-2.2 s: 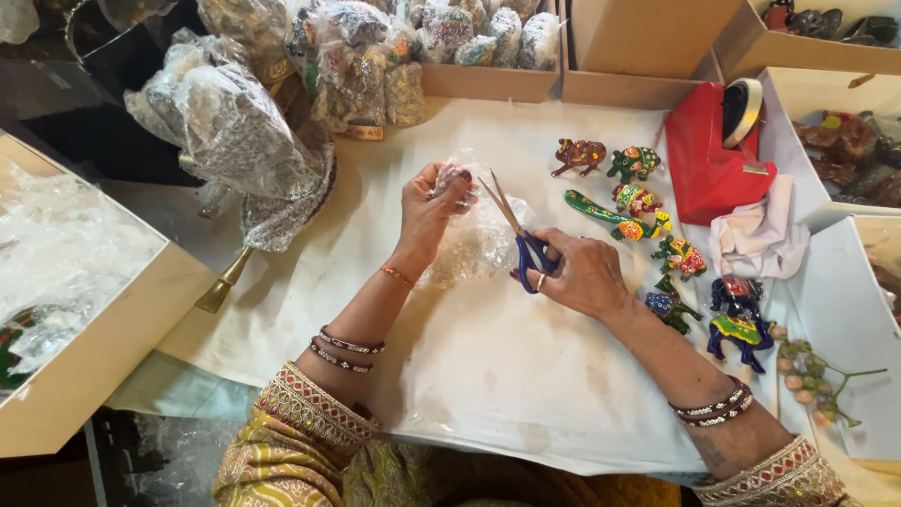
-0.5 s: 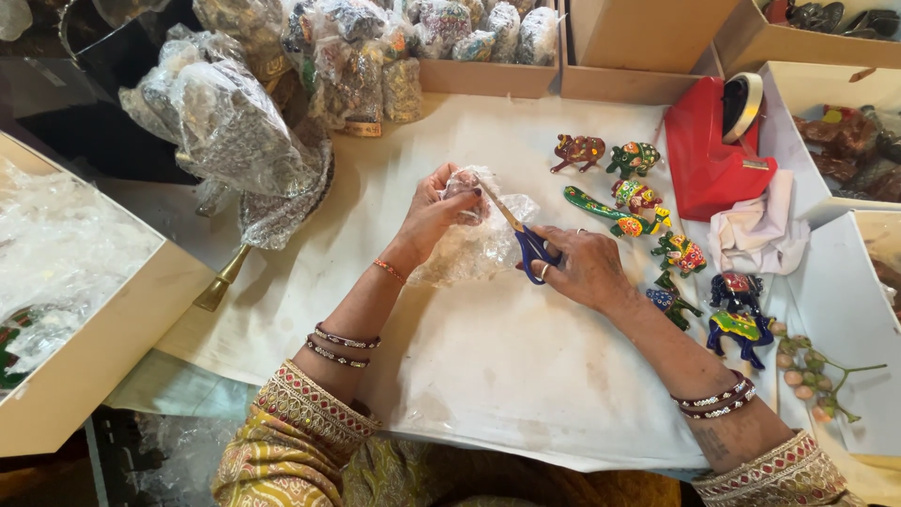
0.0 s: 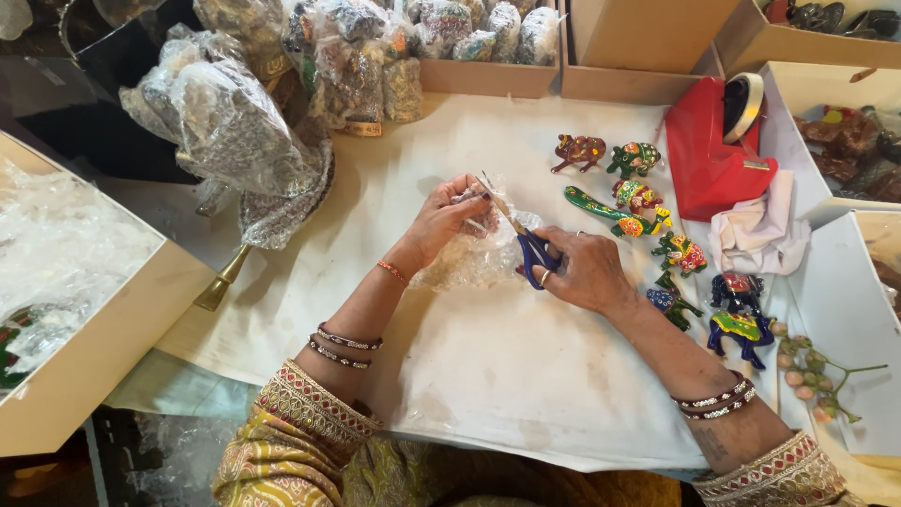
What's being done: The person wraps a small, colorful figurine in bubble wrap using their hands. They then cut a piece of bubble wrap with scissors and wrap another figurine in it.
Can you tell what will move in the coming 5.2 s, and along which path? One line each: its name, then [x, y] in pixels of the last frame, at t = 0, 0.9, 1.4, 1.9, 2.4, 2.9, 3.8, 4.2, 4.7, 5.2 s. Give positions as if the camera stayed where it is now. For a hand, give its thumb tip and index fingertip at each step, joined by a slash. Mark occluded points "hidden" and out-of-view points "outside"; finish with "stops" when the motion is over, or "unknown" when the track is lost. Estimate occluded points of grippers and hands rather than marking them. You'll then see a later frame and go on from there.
blue-handled scissors: [524, 235] [537, 222] [558, 213] [553, 223] [549, 230] stops
clear bubble wrap sheet: [474, 242] [479, 241] [448, 197] [481, 210] [488, 210] [551, 211] [516, 212] [517, 240] [524, 264] [526, 265]
left hand: [486, 195]/[482, 199] [468, 188]/[471, 176] [393, 145]/[392, 136] [528, 233]/[537, 222] [530, 242]/[544, 233] [538, 238]/[537, 184] [454, 156]/[462, 167] [474, 175]/[483, 185] [505, 210]/[517, 228] [523, 229]/[527, 210]
right hand: [530, 271]/[536, 233] [541, 256]/[547, 219] [565, 240]/[579, 222] [561, 244]/[557, 232] [561, 250]/[553, 232] [571, 224]/[573, 217] [605, 190]/[589, 204] [580, 210]/[599, 186] [563, 218]/[564, 183] [562, 218]/[568, 217]

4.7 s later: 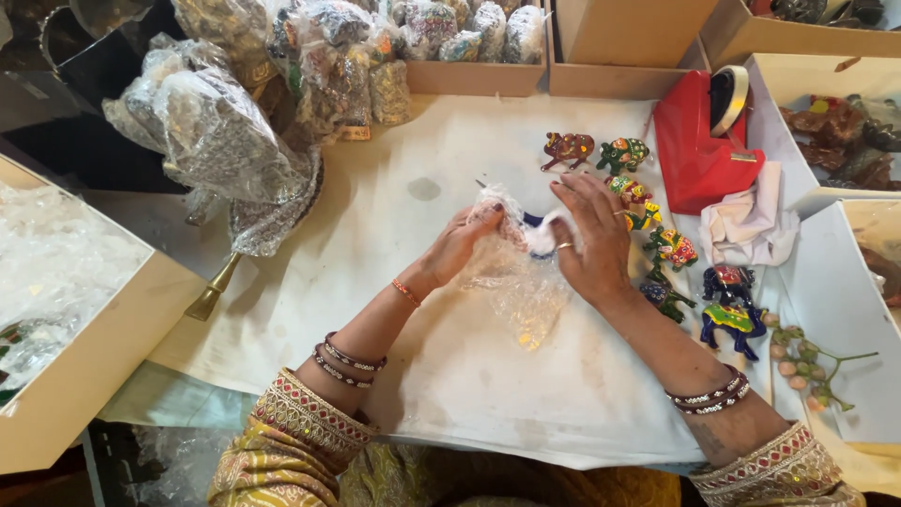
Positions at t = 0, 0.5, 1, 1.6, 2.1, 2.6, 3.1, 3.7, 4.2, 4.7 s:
clear bubble wrap sheet: [518, 265] [520, 265] [509, 249] [504, 254] [497, 246] [473, 194] [483, 197] [497, 199] [506, 205] [429, 183]
left hand: [498, 211]/[511, 228] [515, 229]/[519, 211] [476, 185]/[482, 194] [479, 188]/[484, 192] [453, 172]/[461, 174] [405, 157]/[406, 144] [423, 175]/[406, 150] [474, 193]/[470, 188] [475, 186]/[464, 203] [353, 142]/[364, 166]
right hand: [555, 217]/[555, 182] [554, 217]/[561, 216] [576, 200]/[578, 206] [570, 207]/[579, 224] [557, 209]/[575, 186] [533, 254]/[521, 240] [561, 230]/[553, 218] [535, 232]/[544, 216] [549, 221]/[554, 219] [525, 253]/[534, 222]

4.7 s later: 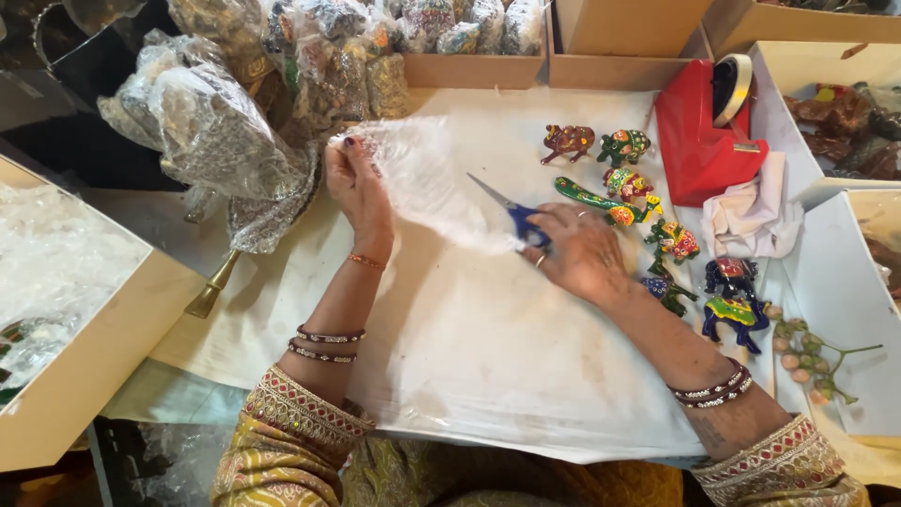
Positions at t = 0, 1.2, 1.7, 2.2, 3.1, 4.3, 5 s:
blue-handled scissors: [518, 214] [489, 262] [472, 275] [394, 167] [386, 175] stops
clear bubble wrap sheet: [429, 180] [547, 206] [547, 210] [537, 216] [516, 217] [518, 245] [504, 240]
left hand: [353, 140]/[364, 164] [493, 248]/[492, 214] [500, 270]/[499, 235] [425, 210]/[434, 210] [500, 211]/[509, 217] [497, 220]/[499, 222] [445, 204]/[449, 176]
right hand: [525, 250]/[535, 219] [613, 201]/[606, 189] [620, 193]/[612, 186] [614, 195]/[613, 184] [554, 219]/[565, 206] [538, 247]/[540, 251] [560, 212]/[578, 210]

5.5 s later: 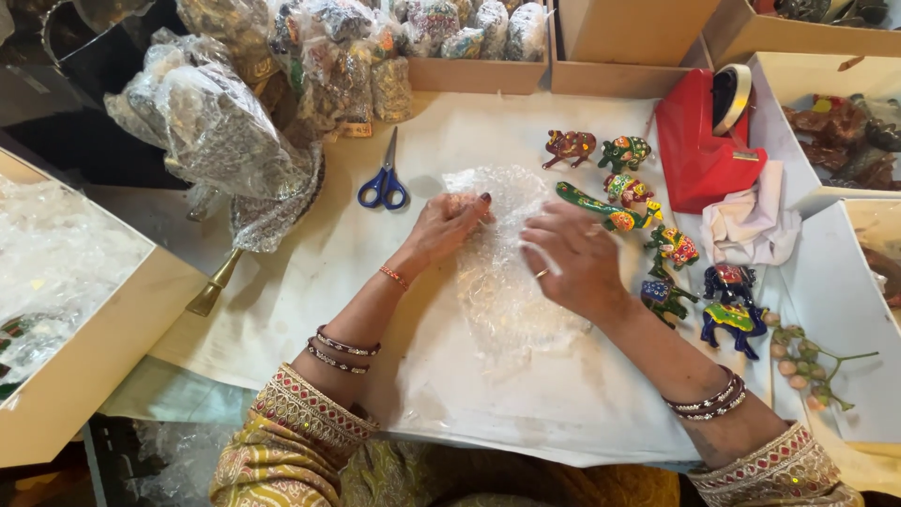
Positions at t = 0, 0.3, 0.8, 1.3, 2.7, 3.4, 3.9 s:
clear bubble wrap sheet: [507, 261] [506, 261] [505, 263] [505, 265] [517, 276] [494, 237] [516, 226]
left hand: [490, 199]/[481, 224] [460, 185]/[468, 192] [450, 176]/[452, 169] [451, 173]/[442, 147] [478, 182]/[473, 181] [488, 207]/[494, 178] [503, 233]/[491, 211]
right hand: [529, 245]/[532, 231] [503, 293]/[498, 243] [503, 293]/[498, 240] [504, 291]/[499, 241] [542, 220]/[548, 213] [509, 269]/[511, 224] [544, 240]/[537, 212]

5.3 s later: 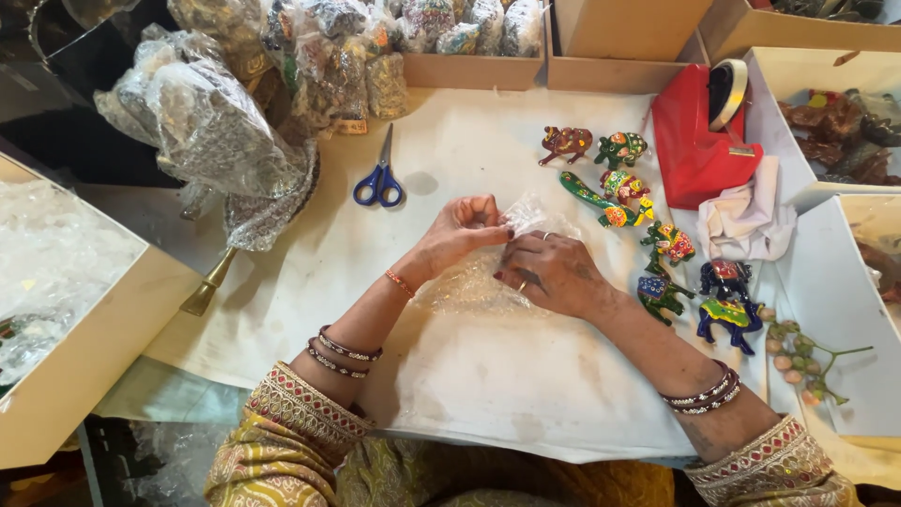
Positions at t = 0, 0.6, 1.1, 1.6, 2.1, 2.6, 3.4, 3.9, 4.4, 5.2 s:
clear bubble wrap sheet: [496, 253] [479, 244] [523, 216] [537, 232] [533, 233] [521, 226] [523, 218] [508, 248] [499, 251] [475, 223]
green long-tailed peacock figurine: [605, 206] [605, 206] [605, 206] [605, 206] [605, 206] [605, 206] [606, 198] [543, 225] [541, 219] [545, 218]
left hand: [510, 234]/[486, 232] [429, 166]/[428, 159] [502, 257]/[510, 217] [503, 258]/[511, 219] [502, 259]/[508, 221] [497, 249]/[498, 212] [498, 258]/[501, 220] [486, 205]/[465, 157] [475, 208]/[468, 200] [393, 171]/[375, 140]
right hand: [500, 280]/[511, 271] [507, 265]/[512, 257] [522, 250]/[526, 233] [627, 176]/[641, 168] [632, 207]/[636, 189] [662, 210]/[679, 207] [635, 207]/[640, 192] [576, 225]/[580, 212] [566, 236]/[575, 222] [573, 225]/[584, 216]

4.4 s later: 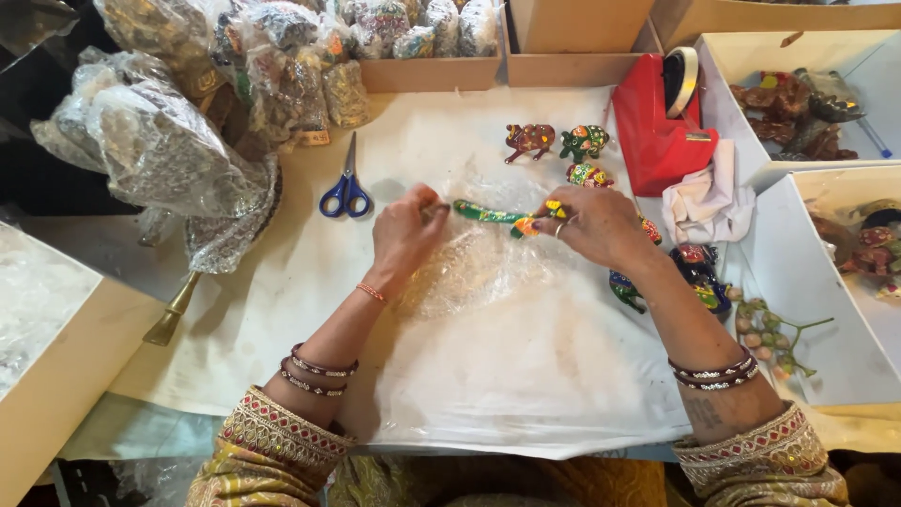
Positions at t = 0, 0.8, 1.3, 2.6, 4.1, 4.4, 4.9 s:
clear bubble wrap sheet: [472, 251] [446, 224] [461, 218] [475, 224] [481, 252] [486, 264] [474, 236]
green long-tailed peacock figurine: [508, 217] [513, 215] [527, 186] [498, 229] [486, 221] [494, 222] [484, 230]
left hand: [444, 209]/[437, 202] [358, 178]/[337, 148] [476, 269]/[463, 262] [503, 293]/[496, 284] [513, 294]/[508, 286] [487, 244]/[488, 237] [521, 308]/[519, 295]
right hand: [535, 231]/[544, 217] [542, 220]/[552, 210] [554, 198]/[564, 193] [525, 224]/[531, 216] [521, 224]/[523, 208] [519, 225]/[520, 206] [550, 205]/[551, 194]

